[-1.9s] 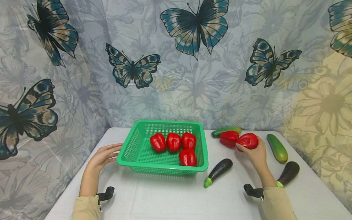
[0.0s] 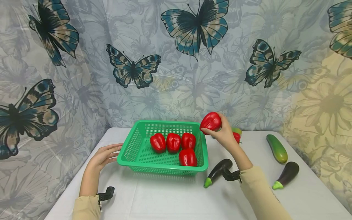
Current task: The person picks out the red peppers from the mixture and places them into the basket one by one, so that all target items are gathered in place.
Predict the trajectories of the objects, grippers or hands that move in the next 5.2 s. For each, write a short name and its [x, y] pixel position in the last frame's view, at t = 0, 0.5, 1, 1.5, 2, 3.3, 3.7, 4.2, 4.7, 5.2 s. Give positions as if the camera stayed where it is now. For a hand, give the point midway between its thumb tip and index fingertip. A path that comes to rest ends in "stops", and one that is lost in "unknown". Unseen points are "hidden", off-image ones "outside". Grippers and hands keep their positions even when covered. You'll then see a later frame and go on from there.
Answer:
red bell pepper: [211, 122] [200, 121] [190, 123] [183, 128] [177, 136] [172, 148] [169, 147] [170, 153] stops
right hand: [216, 120] [204, 120] [193, 121] [185, 127] [179, 135] [173, 147] [170, 146] [171, 152] stops

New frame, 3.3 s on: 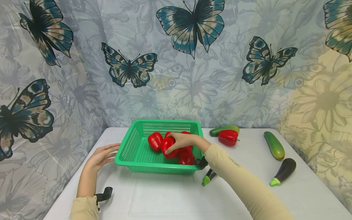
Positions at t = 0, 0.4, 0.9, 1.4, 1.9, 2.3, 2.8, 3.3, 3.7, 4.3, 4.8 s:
red bell pepper: [170, 147] [167, 146] [168, 152] [167, 153] [167, 153] stops
right hand: [171, 146] [168, 145] [169, 151] [168, 153] [168, 154] [171, 156] [170, 154] [173, 143] [183, 127] [210, 116] [228, 122]

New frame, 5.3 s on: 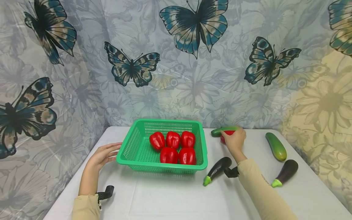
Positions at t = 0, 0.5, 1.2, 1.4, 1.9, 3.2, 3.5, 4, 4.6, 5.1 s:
red bell pepper: [229, 136] [230, 136] [230, 136] [231, 136] [233, 136] [210, 119] [202, 118] [191, 116] [179, 119] [172, 125]
right hand: [235, 130] [237, 134] [238, 134] [238, 134] [240, 134] [216, 116] [207, 115] [196, 113] [183, 116] [173, 123]

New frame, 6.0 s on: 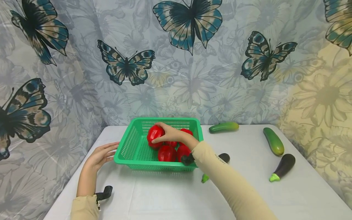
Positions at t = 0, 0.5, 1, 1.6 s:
red bell pepper: [156, 136] [151, 142] [150, 147] [149, 152]
right hand: [158, 133] [152, 140] [151, 145] [151, 152]

